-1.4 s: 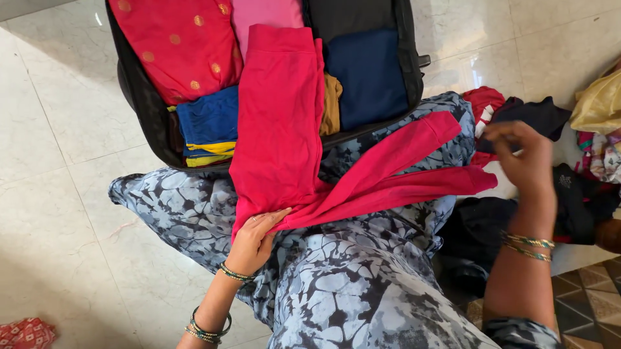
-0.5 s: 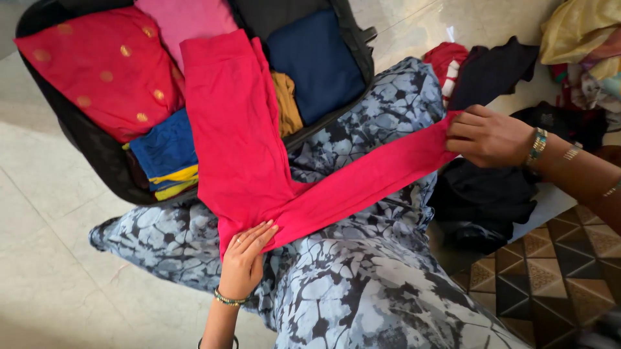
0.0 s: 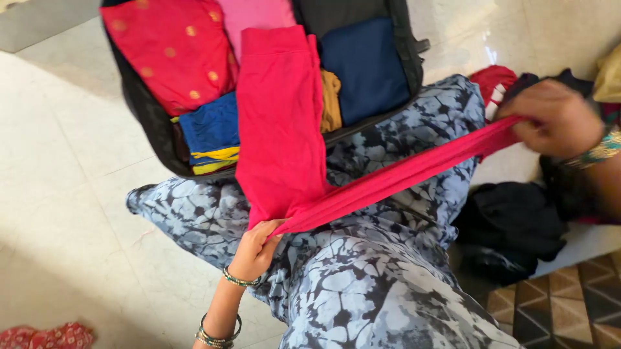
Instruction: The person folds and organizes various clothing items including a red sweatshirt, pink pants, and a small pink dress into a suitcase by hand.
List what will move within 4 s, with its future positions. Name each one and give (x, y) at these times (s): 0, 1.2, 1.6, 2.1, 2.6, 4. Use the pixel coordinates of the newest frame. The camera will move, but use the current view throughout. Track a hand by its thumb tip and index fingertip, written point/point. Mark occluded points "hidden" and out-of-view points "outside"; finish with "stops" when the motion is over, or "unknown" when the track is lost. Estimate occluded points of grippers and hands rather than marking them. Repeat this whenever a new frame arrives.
bright pink pants: (291, 184) (272, 137) (276, 141) (275, 141) (272, 155) (273, 179)
left hand: (277, 237)/(286, 220) (265, 183)/(259, 178) (254, 185)/(249, 183) (268, 182)/(263, 179) (246, 194)/(243, 192) (286, 304)/(272, 301)
right hand: (515, 125)/(502, 120) (279, 104)/(290, 96) (274, 98)/(285, 93) (272, 106)/(282, 101) (265, 92)/(274, 97) (317, 260)/(280, 239)

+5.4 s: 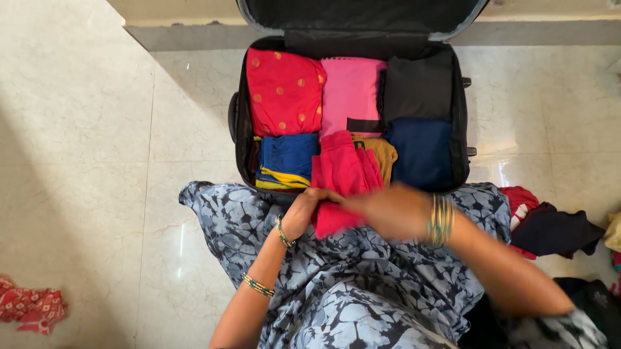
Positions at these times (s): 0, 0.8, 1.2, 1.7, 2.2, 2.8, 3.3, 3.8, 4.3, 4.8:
bright pink pants: (344, 179) (341, 148) (337, 163) (310, 227) (366, 226) (445, 151) (423, 149) (419, 157) (424, 158) (414, 155)
left hand: (323, 191)/(338, 197) (328, 168)/(327, 164) (314, 190)/(317, 164) (289, 204)/(305, 189) (367, 200)/(379, 182) (400, 161)/(397, 128) (378, 174)/(378, 142) (425, 187)/(437, 125) (402, 194)/(437, 126) (388, 193)/(420, 130)
right hand: (371, 218)/(354, 207) (335, 188)/(332, 143) (338, 195)/(350, 151) (334, 222)/(326, 167) (388, 221)/(374, 204) (473, 150)/(462, 140) (458, 150)/(465, 125) (425, 152)/(437, 123) (422, 189)/(442, 132) (413, 197)/(435, 129)

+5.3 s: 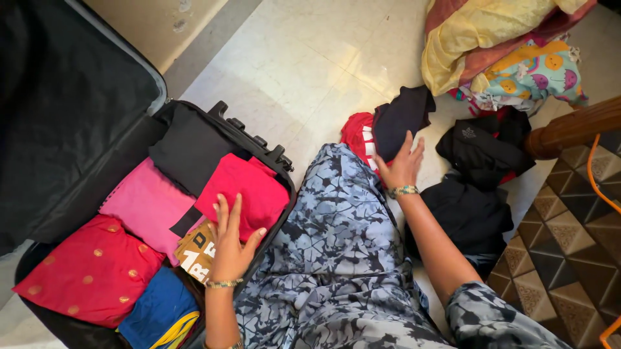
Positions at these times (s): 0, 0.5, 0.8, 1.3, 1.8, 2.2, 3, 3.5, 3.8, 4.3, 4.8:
bright pink pants: (247, 194) (228, 189) stops
red and navy sweatshirt: (386, 126) (399, 128) (358, 177) (328, 202) (271, 228) (273, 239) (263, 274) (243, 278) (268, 267) (223, 244) (212, 248)
left hand: (267, 233)/(236, 194) (268, 238)/(256, 211) (327, 244)/(254, 194) (267, 318)/(273, 208) (283, 258)/(284, 233) (261, 266)/(257, 256) (242, 292)/(216, 277) (221, 281)/(203, 279) (257, 278)/(233, 272) (191, 255)/(159, 250) (195, 258)/(163, 249)
right hand: (377, 155)/(398, 133) (432, 98)/(424, 94) (393, 144)/(380, 138) (306, 106)/(275, 84) (273, 200)/(266, 187) (271, 243)/(251, 223) (273, 221)/(266, 217) (275, 250)/(268, 241) (285, 256)/(268, 249) (259, 213)/(240, 203) (230, 238)/(217, 211)

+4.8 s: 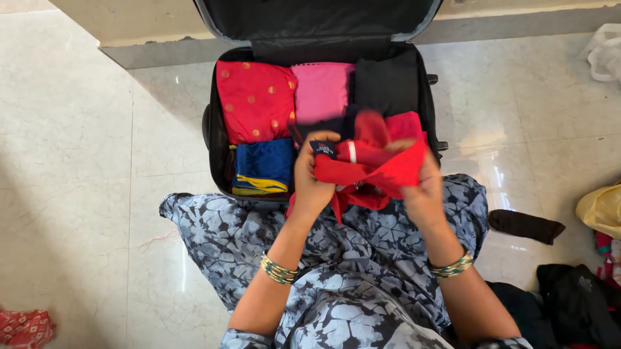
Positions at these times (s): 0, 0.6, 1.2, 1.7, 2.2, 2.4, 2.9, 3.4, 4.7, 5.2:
red and navy sweatshirt: (364, 167) (347, 186) (351, 171) (343, 171) (347, 169) (351, 173) (350, 173) (354, 170) (353, 174) (355, 176)
left hand: (347, 161)/(336, 135) (327, 183)/(321, 166) (343, 210)/(342, 195) (332, 161)/(330, 156) (338, 167)/(340, 159) (340, 171)/(334, 153) (346, 170)/(346, 157) (365, 179)/(352, 162) (363, 187)/(356, 171) (360, 184)/(353, 163)
right hand: (388, 173)/(397, 147) (365, 212)/(370, 204) (378, 173)/(392, 155) (364, 183)/(368, 156) (364, 186)/(365, 162) (372, 177)/(370, 163) (367, 175)/(366, 159) (379, 170)/(381, 153) (376, 176)/(384, 167) (379, 191)/(383, 178)

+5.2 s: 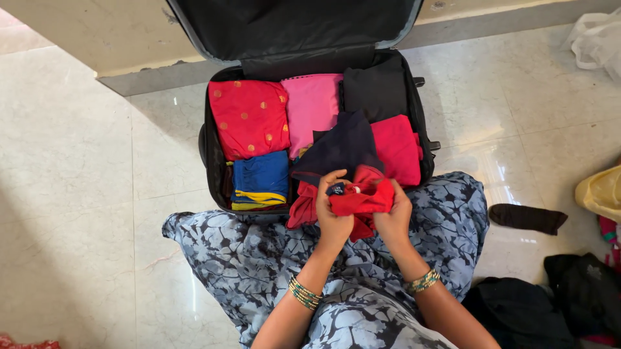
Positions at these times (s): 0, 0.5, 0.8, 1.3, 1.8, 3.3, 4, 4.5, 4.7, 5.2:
red and navy sweatshirt: (347, 184) (342, 186) (335, 190) (335, 192) (343, 186) (335, 202) (337, 203) (416, 131) (384, 182) (362, 189)
left hand: (353, 192)/(343, 173) (349, 194)/(341, 180) (351, 199)/(345, 192) (341, 201)/(344, 189) (337, 203)/(341, 180) (300, 209)/(299, 192) (317, 221)/(322, 202) (439, 220)/(475, 179) (358, 200)/(367, 168) (326, 200)/(325, 186)
right hand: (373, 197)/(376, 183) (357, 211)/(361, 191) (370, 189)/(369, 182) (359, 206)/(364, 204) (370, 193)/(365, 179) (547, 199)/(603, 187) (373, 223)/(358, 208) (453, 196)/(452, 170) (412, 198)/(413, 189) (364, 224)/(367, 206)

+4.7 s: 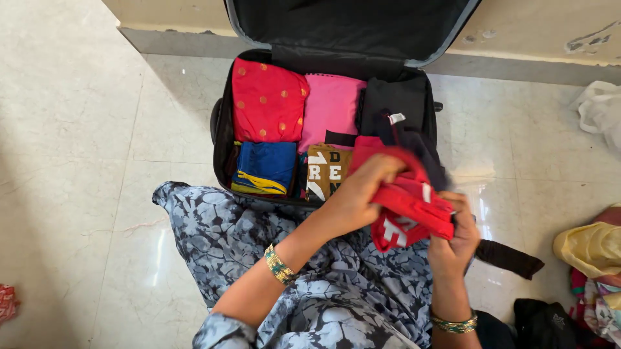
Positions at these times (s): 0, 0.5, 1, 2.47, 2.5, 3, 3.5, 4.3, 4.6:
red and navy sweatshirt: (408, 189) (378, 193) (381, 201) (377, 207) (376, 208) (384, 214) (383, 213) (382, 212) (377, 207)
left hand: (379, 202)/(397, 172) (342, 197)/(346, 182) (363, 214)/(351, 195) (348, 214)/(344, 193) (344, 211)/(341, 191) (360, 230)/(359, 215) (357, 233)/(359, 204) (362, 232)/(376, 221) (351, 210)/(368, 203)
right hand: (431, 211)/(433, 202) (371, 229)/(378, 212) (392, 208)/(387, 193) (363, 240)/(366, 226) (355, 244)/(359, 227) (384, 235)/(386, 215) (378, 232)/(378, 218) (381, 215)/(380, 203) (411, 195)/(405, 187)

